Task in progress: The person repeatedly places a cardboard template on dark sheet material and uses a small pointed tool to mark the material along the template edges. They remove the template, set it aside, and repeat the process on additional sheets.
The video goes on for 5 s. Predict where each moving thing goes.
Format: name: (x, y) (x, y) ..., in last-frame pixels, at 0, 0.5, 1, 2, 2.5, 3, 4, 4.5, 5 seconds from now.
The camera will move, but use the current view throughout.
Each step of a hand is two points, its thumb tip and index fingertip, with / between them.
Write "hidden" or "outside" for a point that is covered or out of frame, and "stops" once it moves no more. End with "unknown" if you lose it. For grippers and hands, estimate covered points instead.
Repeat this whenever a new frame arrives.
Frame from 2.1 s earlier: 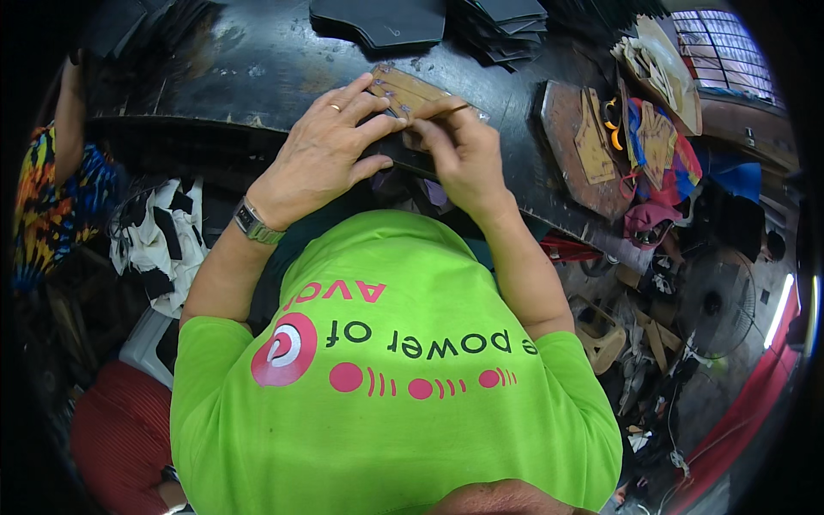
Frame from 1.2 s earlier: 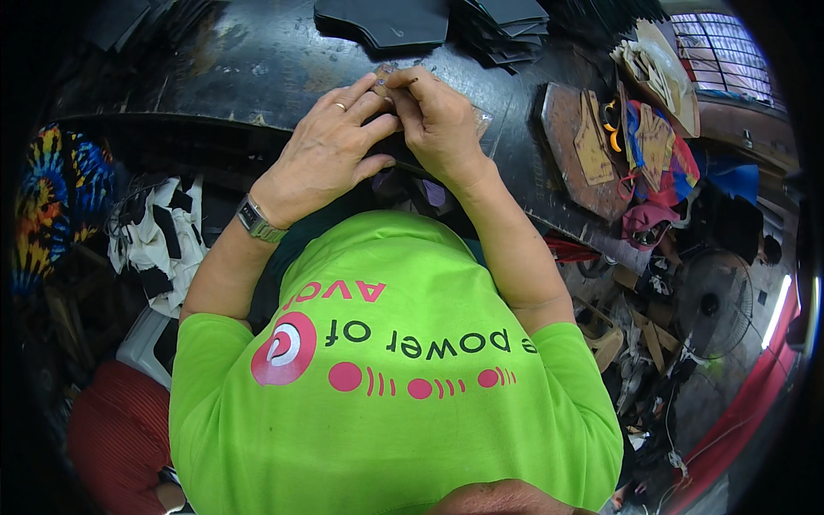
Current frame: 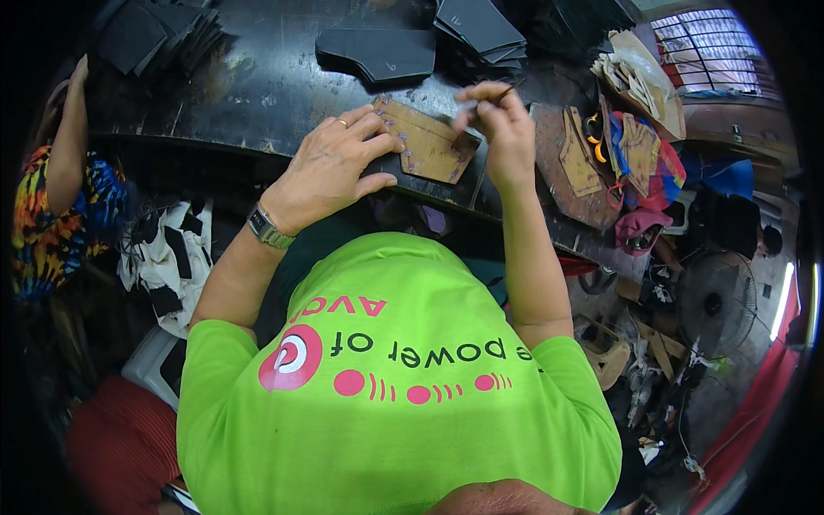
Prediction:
brown cardboard template with purple marks: (429, 142) (451, 129) (481, 4) (435, 148) (430, 147) (431, 146) (443, 142) stops
thin pointed marking tool: (484, 106) (510, 53) (529, 13) (486, 85) (462, 127) (467, 128) (483, 134) (495, 127) (511, 139)
dark cut sheet piece: (435, 178) (442, 155) (459, 7) (486, 31) stops
dark cut sheet piece: (379, 51) (387, 50) (387, 50) (392, 146) (397, 158) hidden hidden hidden hidden
left hand: (385, 175)/(395, 142) (373, 83)/(373, 57) (397, 73)/(387, 54) (379, 149)/(378, 132) (377, 136)/(379, 118) (389, 162)/(395, 132) (398, 182)/(409, 145) (401, 176)/(419, 142) (400, 176)/(416, 143)
right hand: (477, 100)/(473, 92) (484, 132)/(494, 123) (502, 11)/(508, 12) (471, 149)/(466, 135) (459, 144)/(456, 129) (455, 144)/(456, 129) (480, 145)/(480, 136) (488, 134)/(486, 131) (496, 139)/(492, 131)

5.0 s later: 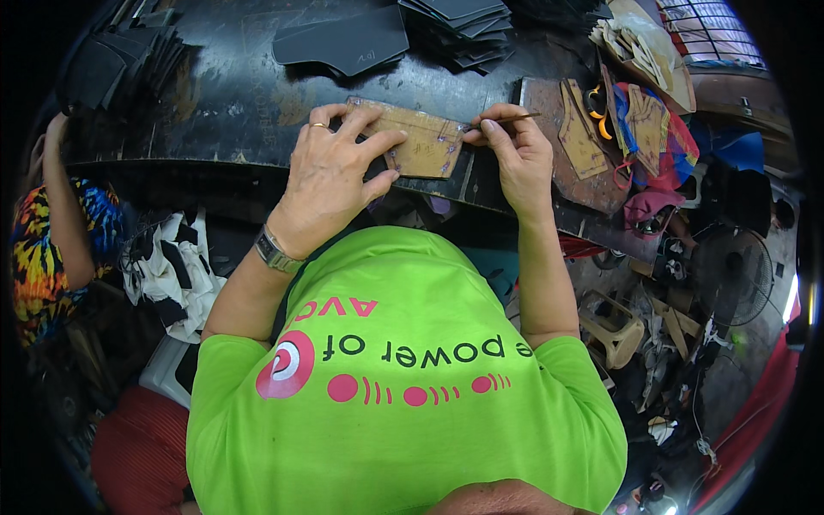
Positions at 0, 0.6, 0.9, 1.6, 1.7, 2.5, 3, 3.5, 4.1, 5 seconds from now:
thin pointed marking tool: (503, 120) (494, 129) (490, 137) (475, 159) (475, 163) (483, 126) (437, 138) (440, 132) hidden hidden
left hand: (383, 170)/(397, 133) (384, 169)/(397, 134) (384, 170)/(397, 134) (383, 170)/(398, 134) (384, 170)/(398, 135) (385, 171)/(398, 134) (378, 172)/(395, 133) (363, 181)/(380, 141) (358, 188)/(381, 143) (359, 191)/(374, 148)
right hand: (486, 121)/(482, 112) (475, 130)/(473, 127) (471, 140)/(467, 135) (453, 168)/(452, 160) (450, 171)/(452, 163) (453, 136)/(452, 129) (421, 150)/(416, 141) (414, 142)/(412, 138) (387, 131)/(388, 125) (358, 114)/(358, 106)

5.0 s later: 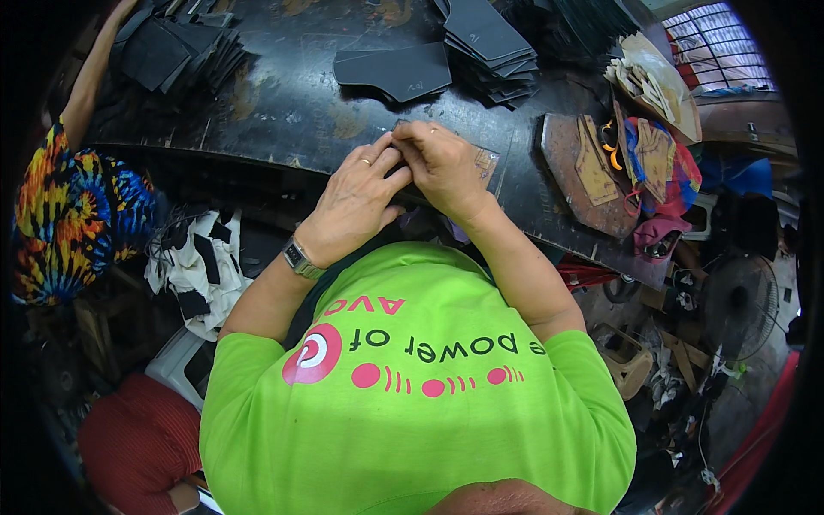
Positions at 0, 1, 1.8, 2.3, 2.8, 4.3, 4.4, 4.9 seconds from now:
brown cardboard template with purple marks: (479, 161) (479, 161) (447, 162) (448, 155) (452, 157) hidden hidden (460, 154)
left hand: (397, 206)/(414, 168) (398, 206)/(421, 164) (411, 185)/(417, 147) outside/(540, 511) outside (598, 265)/(557, 218) (560, 249)/(523, 207) (514, 364)/(498, 299)
right hand: (403, 136)/(404, 130) (410, 122)/(410, 120) (472, 169)/(486, 135) (464, 178)/(491, 152) (464, 179)/(489, 152) (463, 179)/(488, 154) (463, 179)/(488, 153) (613, 160)/(619, 148)

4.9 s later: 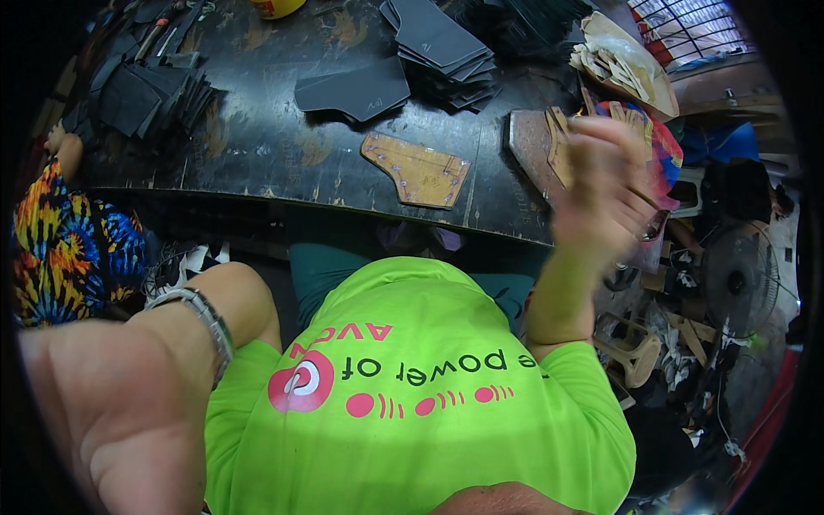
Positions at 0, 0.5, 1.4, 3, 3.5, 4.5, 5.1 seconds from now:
brown cardboard template with purple marks: (417, 170) (417, 170) (417, 170) (417, 170) (417, 172) (506, 71) (628, 139)
dark cut sheet piece: (357, 91) (357, 91) (357, 91) (357, 91) (357, 91) (363, 87) (383, 140)
left hand: (447, 377)/(424, 312) (446, 380)/(437, 308) (347, 312)/(370, 187) (303, 133)/(308, 104) (334, 121)/(329, 100) (319, 114)/(317, 97) (327, 152)/(330, 138)

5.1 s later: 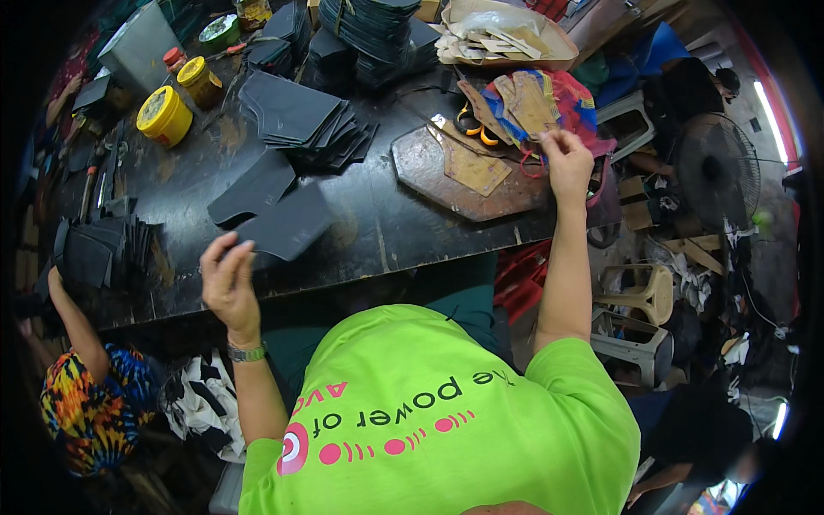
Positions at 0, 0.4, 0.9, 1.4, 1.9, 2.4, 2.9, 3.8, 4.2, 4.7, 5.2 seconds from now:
glossy cardboard template with purple smudges: (485, 112) (485, 112) (485, 112) (485, 112) (489, 111) (347, 228) (345, 233) (339, 239) stops
thin pointed marking tool: hidden hidden hidden hidden hidden (398, 273) (390, 234) (386, 222) hidden hidden hidden
dark cut sheet piece: (286, 225) (347, 236) (345, 239) (345, 239) (345, 239) (315, 242) (322, 246) hidden hidden hidden hidden
left hand: (251, 252)/(247, 240) (311, 256)/(313, 244) (311, 254)/(309, 245) (310, 252)/(306, 246) (313, 260)/(308, 246) (303, 251)/(288, 224) (301, 248)/(298, 229) (292, 247)/(290, 234) (293, 248)/(293, 234) (308, 252)/(305, 239) (354, 299)/(348, 254)
right hand: (537, 138)/(545, 136) (488, 187)/(507, 162) (488, 175)/(500, 158) (515, 140)/(516, 124) (509, 134)/(514, 122) (393, 254)/(377, 250) (394, 253)/(377, 222) (386, 256)/(367, 215) (387, 253)/(369, 210) (390, 250)/(372, 212) (386, 246)/(372, 212)

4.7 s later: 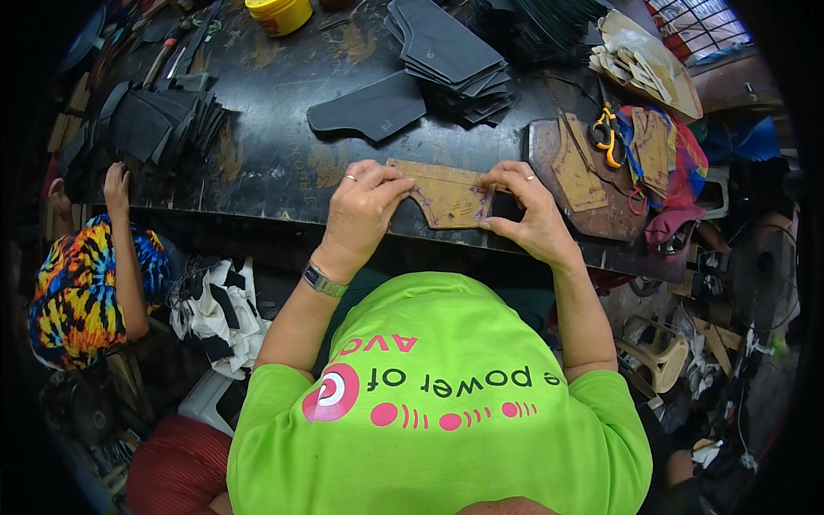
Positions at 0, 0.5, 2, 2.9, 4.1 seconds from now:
thin pointed marking tool: hidden hidden hidden (528, 176) (496, 212)
left hand: (402, 195)/(406, 180) (430, 259)/(446, 213) (438, 232)/(447, 214) stops
right hand: (487, 225)/(485, 180) (486, 219)/(486, 181) (480, 232)/(494, 178) (512, 179)/(509, 174) (486, 221)/(483, 211)

